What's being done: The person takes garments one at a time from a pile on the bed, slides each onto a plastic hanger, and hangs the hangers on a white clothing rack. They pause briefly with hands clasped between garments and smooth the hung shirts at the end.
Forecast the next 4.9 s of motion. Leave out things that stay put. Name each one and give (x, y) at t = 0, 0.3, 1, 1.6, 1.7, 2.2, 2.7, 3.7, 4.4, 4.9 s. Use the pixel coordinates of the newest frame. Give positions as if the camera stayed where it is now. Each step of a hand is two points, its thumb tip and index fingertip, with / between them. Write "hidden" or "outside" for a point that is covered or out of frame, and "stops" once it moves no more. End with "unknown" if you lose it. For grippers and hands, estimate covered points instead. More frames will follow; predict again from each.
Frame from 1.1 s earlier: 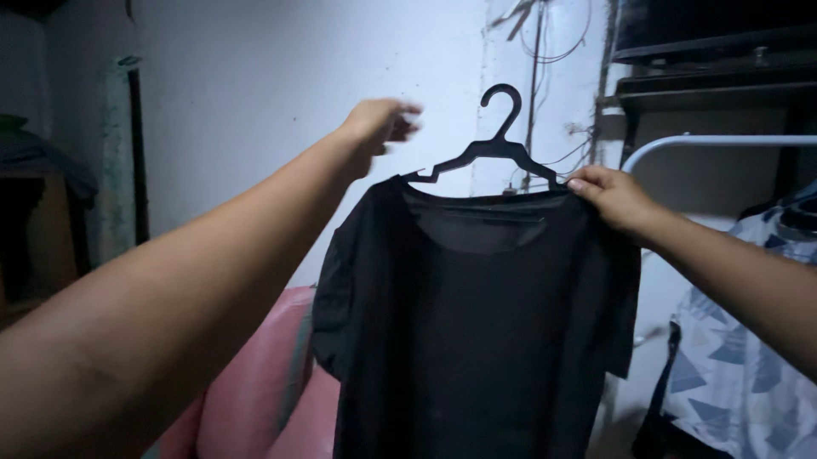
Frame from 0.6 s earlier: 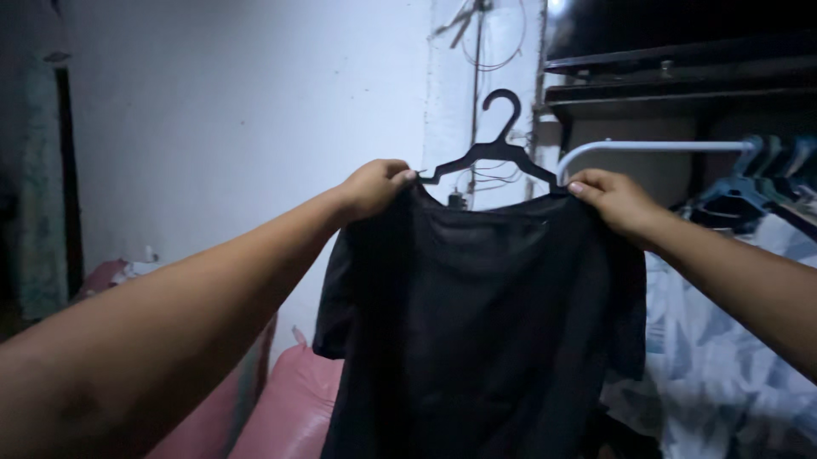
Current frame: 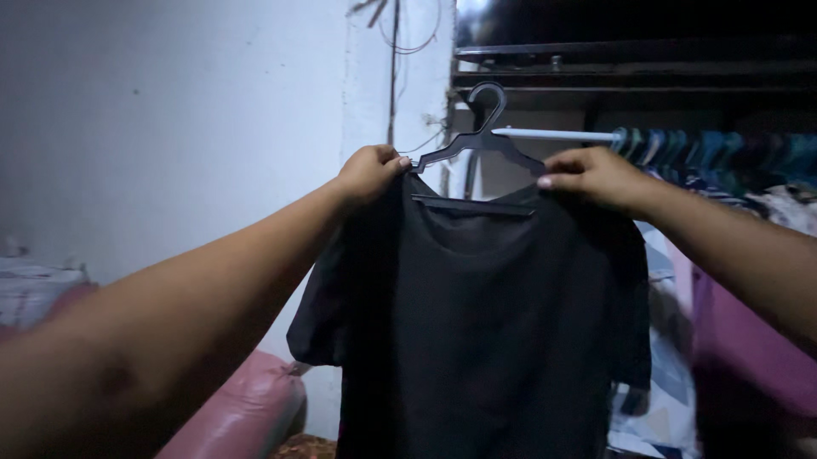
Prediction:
black T-shirt: (475, 325) (523, 322) (609, 314) (588, 313) (584, 315) (585, 322) (570, 331) stops
black plastic hanger: (480, 142) (519, 139) (587, 138) (582, 175) stops
left hand: (408, 159)/(401, 165) (452, 162)/(446, 166) (553, 171)/(553, 143) (543, 204)/(526, 174) (539, 213)/(523, 184) (547, 255)/(535, 224) (555, 297)/(545, 262) (562, 410)/(565, 307) (449, 421)/(468, 332) outside/(416, 345)
right hand: (544, 184)/(550, 166) (594, 179)/(559, 149) (662, 167)/(631, 141) (637, 202)/(622, 181) (625, 209)/(615, 178) (614, 322)/(608, 289) (574, 450)/(583, 428) (570, 389)/(620, 323) (460, 420)/(517, 349) outside/(478, 384)

